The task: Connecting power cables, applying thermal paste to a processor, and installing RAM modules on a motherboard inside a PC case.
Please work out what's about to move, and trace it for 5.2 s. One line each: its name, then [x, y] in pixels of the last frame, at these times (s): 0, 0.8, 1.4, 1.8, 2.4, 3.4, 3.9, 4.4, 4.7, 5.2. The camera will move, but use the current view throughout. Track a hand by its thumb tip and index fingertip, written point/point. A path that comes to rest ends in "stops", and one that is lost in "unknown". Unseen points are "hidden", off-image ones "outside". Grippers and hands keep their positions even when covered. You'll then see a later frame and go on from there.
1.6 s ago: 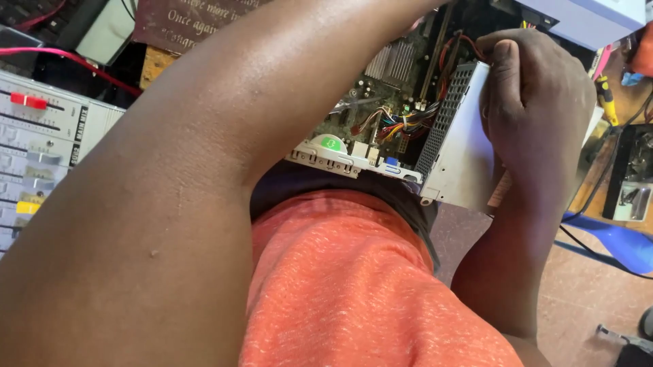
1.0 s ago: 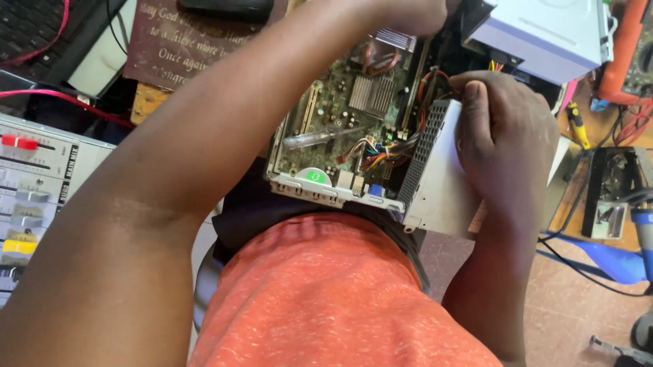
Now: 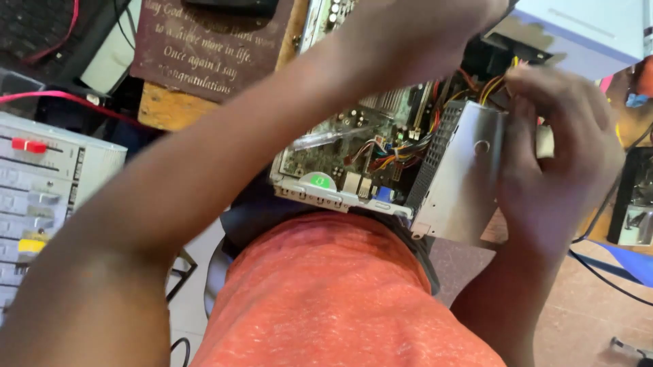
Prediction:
silver power supply unit: [464, 173] [490, 178] [480, 190] [497, 257] [506, 262] [516, 266] [491, 277] [472, 285] [535, 270] [535, 270]
multicolored motherboard power cable bundle: [396, 155] [405, 155] [412, 153] [420, 191] [428, 193] [440, 191] [438, 191] [435, 191] [437, 195] [429, 199]
red, yellow and black drive power wires: [449, 90] [449, 90] [449, 90] [449, 90] [449, 90] [449, 90] [449, 90] [449, 90] [449, 90] [512, 120]
right hand: [523, 97]/[506, 82] [567, 168]/[604, 132] [556, 136]/[545, 146] [519, 302]/[502, 278] [513, 315]/[493, 285] [597, 315]/[571, 305] unknown

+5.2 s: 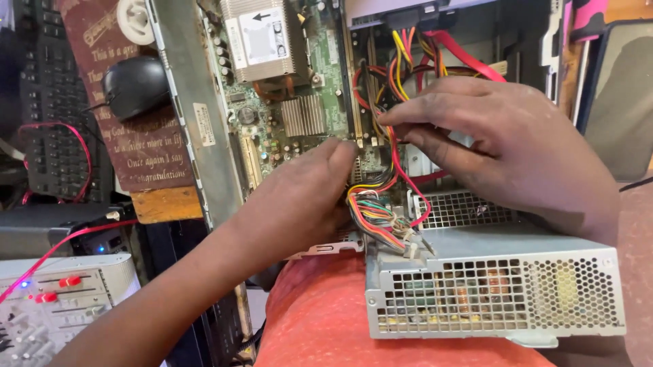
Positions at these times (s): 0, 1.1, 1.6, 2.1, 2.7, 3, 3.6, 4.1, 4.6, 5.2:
multicolored motherboard power cable bundle: [371, 212] [374, 213] [372, 211] [372, 208] [374, 207] [376, 209] [383, 207] [382, 199] stops
red, yellow and black drive power wires: [384, 117] [381, 111] [381, 112] [381, 111] [382, 110] [384, 109] [384, 104] [387, 106] [384, 108] [396, 111]
left hand: [342, 204]/[343, 180] [349, 198]/[358, 173] [348, 197]/[347, 173] [361, 195]/[344, 179] [351, 194]/[351, 175] [361, 195]/[345, 169] [354, 209]/[353, 182] [353, 196]/[347, 158] [350, 195]/[350, 165] [329, 200]/[320, 194]

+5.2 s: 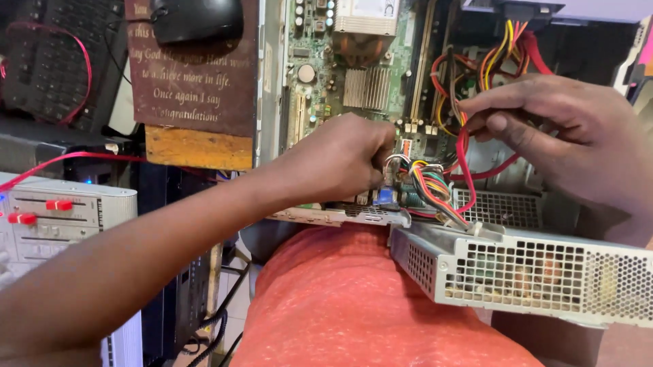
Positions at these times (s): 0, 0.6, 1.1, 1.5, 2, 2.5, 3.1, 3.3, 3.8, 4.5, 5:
left hand: [369, 179]/[368, 170] [359, 172]/[368, 165] [368, 175]/[372, 173] [370, 179]/[370, 173] [361, 177]/[371, 179] [363, 178]/[370, 174] [364, 179]/[371, 176] [360, 177]/[370, 175] [399, 193]/[388, 181] [375, 171]/[387, 159] [388, 186]/[370, 176]
right hand: [486, 122]/[463, 106] [490, 122]/[470, 113] [488, 123]/[465, 110] [487, 126]/[466, 108] [488, 126]/[465, 109] [489, 129]/[465, 111] [487, 127]/[463, 112] [486, 127]/[464, 110] [484, 129]/[463, 111] [498, 118]/[472, 109] [486, 180]/[477, 162]

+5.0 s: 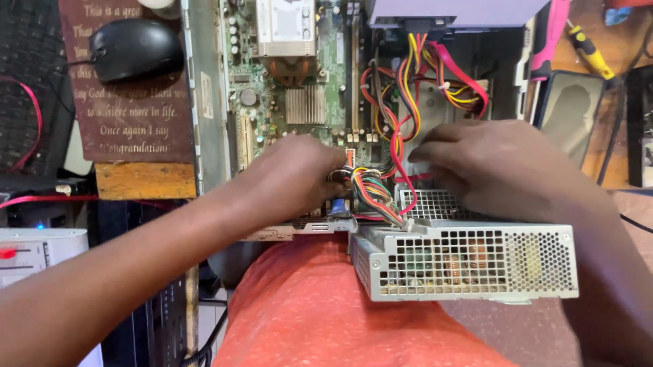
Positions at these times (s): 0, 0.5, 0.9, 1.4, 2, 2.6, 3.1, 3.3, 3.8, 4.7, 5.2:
red SATA data cable: [474, 90] [490, 90] [476, 102] [477, 104] [465, 101] [461, 103] [468, 100] [468, 99] [478, 97] [491, 95] [485, 97]
left hand: [340, 193]/[321, 185] [342, 194]/[316, 188] [334, 192]/[310, 187] [333, 191]/[310, 186] [333, 191]/[316, 198] [337, 194]/[313, 209] [330, 196]/[327, 202] [335, 200]/[329, 202] [336, 199]/[333, 201] [324, 193]/[315, 189] [322, 206]/[308, 201]
right hand: [425, 177]/[418, 160] [478, 177]/[435, 161] [470, 195]/[429, 190] [422, 195]/[428, 190] [408, 182]/[423, 185] [410, 187]/[432, 183] [405, 182]/[425, 179] [399, 187]/[412, 180] [435, 193]/[397, 188] [434, 186]/[426, 180] [427, 189]/[420, 183]

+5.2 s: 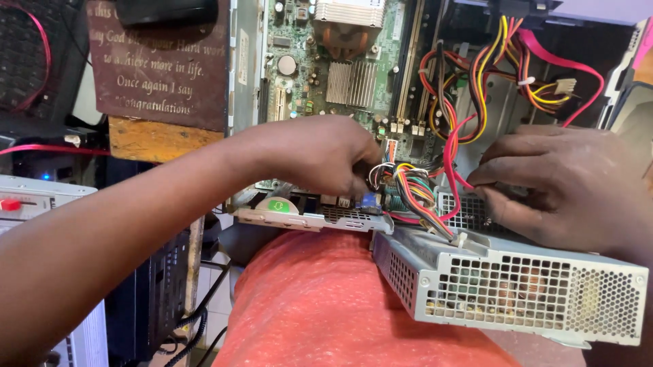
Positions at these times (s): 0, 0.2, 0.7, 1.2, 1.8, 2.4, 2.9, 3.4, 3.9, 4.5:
red SATA data cable: [590, 100] [592, 100] [596, 94] [600, 101] [424, 49] [362, 84] [414, 113] [369, 113] [363, 101] [376, 116]
left hand: [362, 195]/[348, 188] [380, 182]/[358, 193] [357, 173]/[362, 182] [382, 182]/[364, 178] [461, 129]/[461, 35] [327, 111]/[333, 96] [376, 146]/[380, 147] [357, 142]/[356, 127] [337, 118]/[353, 113] [364, 123]/[337, 140]
right hand: [483, 193]/[472, 185] [483, 188]/[473, 184] [487, 184]/[474, 181] [505, 179]/[493, 163] [451, 103]/[411, 74] [392, 130]/[353, 72] [416, 129]/[419, 140] [397, 121]/[384, 104] [406, 113]/[389, 106] [403, 131]/[381, 122]

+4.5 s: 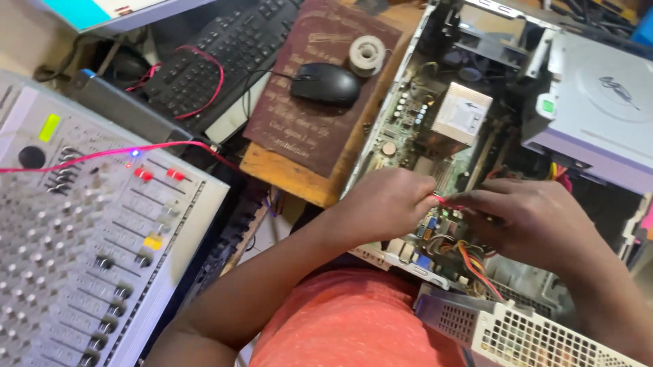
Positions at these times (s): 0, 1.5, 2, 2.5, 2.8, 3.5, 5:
red SATA data cable: [442, 201] [446, 198] [427, 219] [427, 219] [427, 219] [427, 219] [444, 234]
black computer mouse: [325, 84] [321, 87] [325, 87] [323, 88] [324, 87] [326, 87] [344, 87]
left hand: [439, 200]/[414, 207] [425, 186]/[420, 189] [388, 153]/[363, 94] [381, 169]/[359, 128] [372, 167]/[353, 125] [377, 168]/[361, 124] [440, 264]/[402, 247]
right hand: [465, 215]/[450, 204] [325, 102]/[294, 89] [331, 105]/[298, 81] [329, 109]/[291, 83] [329, 107]/[294, 83] [332, 108]/[297, 80] [448, 249]/[431, 208]

